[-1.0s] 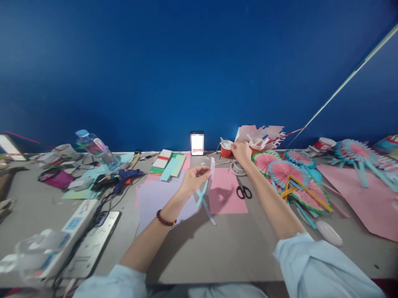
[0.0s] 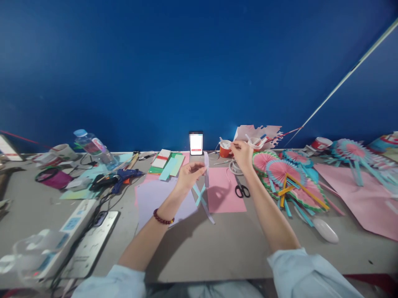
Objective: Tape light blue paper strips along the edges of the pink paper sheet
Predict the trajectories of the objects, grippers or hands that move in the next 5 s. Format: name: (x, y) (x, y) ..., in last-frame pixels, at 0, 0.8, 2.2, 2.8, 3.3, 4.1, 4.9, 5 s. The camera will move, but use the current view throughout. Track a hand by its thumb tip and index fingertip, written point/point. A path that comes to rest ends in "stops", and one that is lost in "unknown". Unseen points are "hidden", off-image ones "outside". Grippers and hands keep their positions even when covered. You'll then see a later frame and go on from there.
lavender paper strip: (206, 163) (204, 165) (203, 165) (205, 166) (201, 160) (171, 149) (177, 150) (178, 151)
white tape backing strip: hidden hidden hidden hidden (220, 155) (248, 146) (219, 144) (220, 141)
left hand: (208, 168)/(206, 166) (206, 165)/(203, 166) (208, 167)/(206, 170) (209, 169)/(208, 169) (199, 161)/(198, 162) (175, 150)/(174, 150) (181, 152)/(181, 152) (182, 153)/(182, 152)
right hand: (231, 144)/(229, 144) (221, 146)/(219, 147) (210, 167)/(206, 168) (213, 167)/(210, 168) (230, 152)/(230, 153) (261, 143)/(262, 143) (221, 144)/(222, 147) (220, 141)/(223, 146)

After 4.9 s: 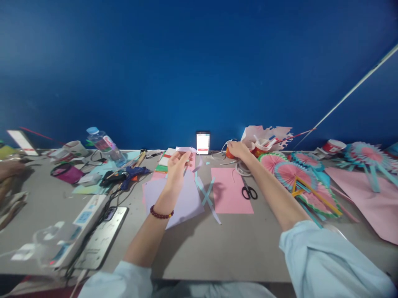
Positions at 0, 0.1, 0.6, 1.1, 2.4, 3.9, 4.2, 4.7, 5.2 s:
lavender paper strip: (187, 150) (188, 151) (191, 152) (195, 156) (223, 174) (241, 179) (247, 178) (255, 183) (254, 188)
pink paper sheet: (231, 190) (231, 190) (231, 190) (231, 190) (242, 211) (248, 214) stops
light blue paper strips: (206, 195) (206, 195) (206, 195) hidden (203, 205) stops
left hand: (191, 152)/(190, 152) (192, 152)/(191, 152) (194, 153)/(194, 154) (195, 156)/(196, 161) (221, 177)/(220, 179) (234, 187)/(239, 189) (235, 194)/(236, 187) (236, 198)/(237, 187) (229, 200)/(235, 187)

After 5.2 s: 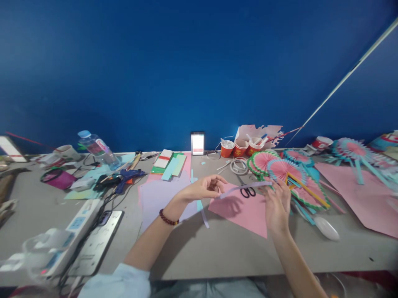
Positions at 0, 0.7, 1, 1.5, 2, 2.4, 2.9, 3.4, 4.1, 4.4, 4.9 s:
lavender paper strip: (246, 185) (240, 206) (243, 201) (244, 200) (248, 188) (245, 182) (241, 184) (228, 205) (222, 209) (221, 203) (226, 204)
pink paper sheet: (241, 209) (241, 209) (238, 208) (239, 207) (245, 217) (249, 244) (241, 222) (227, 194) (228, 198) stops
left hand: (222, 198)/(227, 185) (219, 195)/(226, 186) (220, 204)/(213, 196) (218, 209)/(215, 196) (230, 249)/(227, 218) (228, 286)/(226, 264) (212, 206)/(216, 204) (206, 189)/(199, 179) (208, 192)/(207, 185) stops
right hand: (270, 190)/(278, 181) (233, 207)/(233, 207) (244, 200)/(241, 200) (248, 199)/(241, 190) (251, 188)/(245, 180) (249, 182)/(242, 175) (245, 185)/(237, 175) (220, 191)/(220, 192) (216, 199)/(220, 205) (217, 193)/(217, 195) (218, 191)/(220, 199)

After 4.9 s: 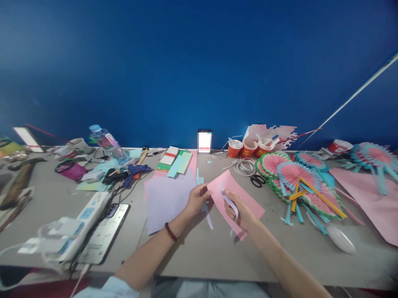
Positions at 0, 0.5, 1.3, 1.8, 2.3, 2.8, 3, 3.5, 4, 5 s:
lavender paper strip: (233, 206) (228, 210) (225, 210) stops
left hand: (214, 192)/(214, 186) (215, 193)/(216, 192) stops

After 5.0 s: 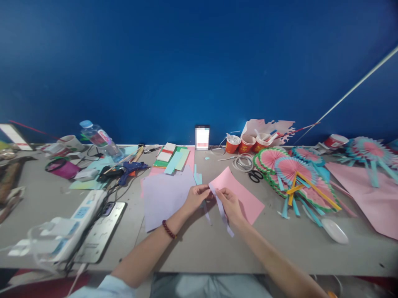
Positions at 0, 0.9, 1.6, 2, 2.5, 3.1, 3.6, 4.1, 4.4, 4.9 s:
left hand: (213, 190)/(215, 190) (214, 191)/(216, 188) (213, 190)/(212, 193) (213, 190)/(212, 192) (213, 189)/(211, 191) (212, 187)/(210, 192) (212, 186)/(211, 191) (209, 184)/(208, 190) stops

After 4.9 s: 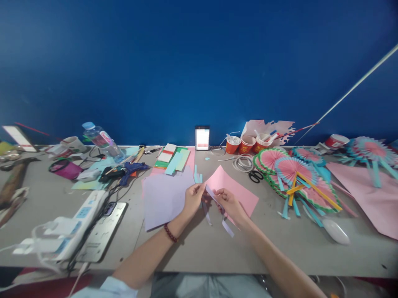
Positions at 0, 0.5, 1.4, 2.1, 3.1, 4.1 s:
lavender paper strip: (220, 206) (220, 206) (219, 205) (212, 194) stops
pink paper sheet: (231, 195) (232, 194) (230, 192) (222, 185) (220, 181) (217, 178)

